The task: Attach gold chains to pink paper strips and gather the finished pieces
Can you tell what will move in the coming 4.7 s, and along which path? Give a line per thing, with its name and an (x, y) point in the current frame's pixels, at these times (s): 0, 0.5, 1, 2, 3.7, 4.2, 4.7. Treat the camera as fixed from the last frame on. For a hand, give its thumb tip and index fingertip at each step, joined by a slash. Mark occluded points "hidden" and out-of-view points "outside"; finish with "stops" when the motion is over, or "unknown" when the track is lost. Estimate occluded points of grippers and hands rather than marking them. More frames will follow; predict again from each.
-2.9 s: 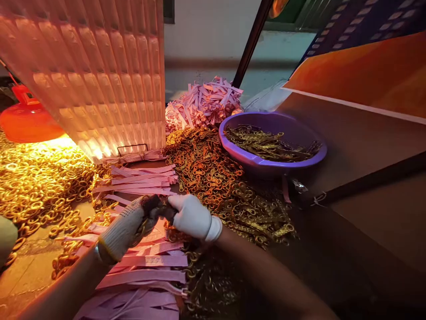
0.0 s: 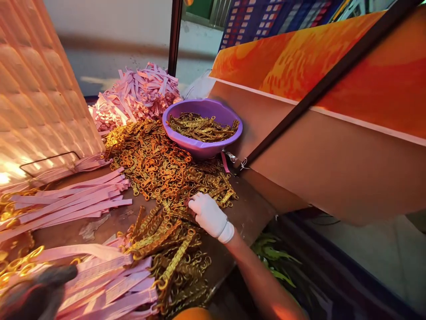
gold chain with clasp: (190, 204) (179, 205) (115, 238) (136, 203) hidden hidden hidden
gold chain with clasp: hidden hidden hidden hidden (194, 202) (197, 183) (90, 257)
right hand: (189, 206)/(188, 208) (179, 209)/(168, 201) (139, 245)/(117, 233) (146, 214)/(131, 205) (189, 200)/(187, 200) (196, 190)/(197, 180) (93, 263)/(70, 258)

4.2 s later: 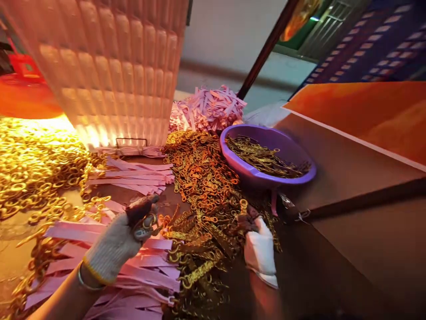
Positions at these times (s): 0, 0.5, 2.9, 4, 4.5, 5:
gold chain with clasp: (242, 210) (151, 224) hidden hidden hidden hidden
gold chain with clasp: hidden hidden (162, 219) (158, 215) (173, 202) (171, 201)
left hand: (151, 207)/(155, 199) (145, 235)/(151, 211) (161, 225)/(158, 236) (154, 221)/(151, 228) (167, 193)/(167, 196) (167, 173)/(162, 177)
right hand: (239, 216)/(241, 207) (153, 230)/(144, 216) (167, 226)/(158, 214) (164, 228)/(162, 223) (173, 214)/(173, 218) (179, 211)/(173, 209)

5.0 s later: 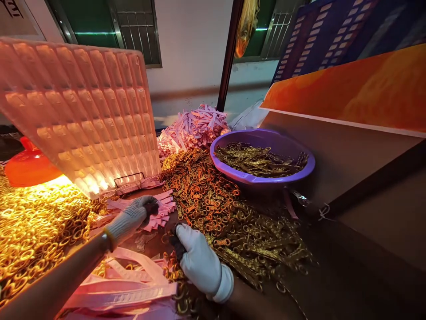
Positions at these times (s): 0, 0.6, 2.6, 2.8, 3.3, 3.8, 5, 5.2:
gold chain with clasp: (169, 236) (159, 255) hidden hidden hidden hidden hidden hidden
gold chain with clasp: hidden hidden (234, 245) (196, 257) (165, 261) (178, 241) (158, 270) (154, 277)
left hand: (161, 206)/(157, 211) (152, 270)/(158, 269) (150, 271)/(160, 274) (150, 274)/(156, 286) (157, 255)/(155, 274) (163, 212)/(160, 216) (152, 282)/(155, 299) (148, 290)/(155, 294)
right hand: (180, 245)/(173, 245) (171, 268)/(165, 263) (243, 250)/(225, 237) (208, 264)/(191, 246) (163, 276)/(170, 282) (194, 262)/(180, 241) (166, 285)/(163, 282) (160, 289)/(160, 290)

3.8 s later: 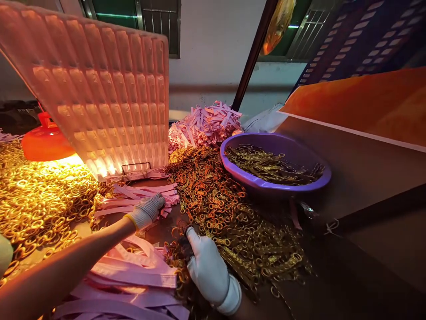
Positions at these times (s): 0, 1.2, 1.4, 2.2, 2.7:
gold chain with clasp: (180, 232) (159, 255) (155, 261) hidden hidden
left hand: (167, 202)/(164, 205) (153, 265)/(154, 281) (148, 272)/(154, 276) (157, 252)/(164, 229) (161, 242)/(164, 264)
right hand: (194, 253)/(182, 232) (166, 270)/(163, 267) (160, 273)/(160, 273) (190, 246)/(188, 250) (192, 258)/(175, 242)

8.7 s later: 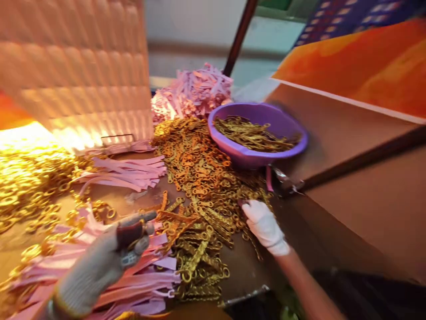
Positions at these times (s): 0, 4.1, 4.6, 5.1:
bundle of pink strips with gold chains: (106, 271) hidden hidden (72, 294)
gold chain with clasp: hidden (216, 220) (216, 215) (183, 220)
right hand: (249, 211)/(240, 208) (224, 228)/(213, 214) (224, 227)/(214, 215) (209, 224)/(196, 209)

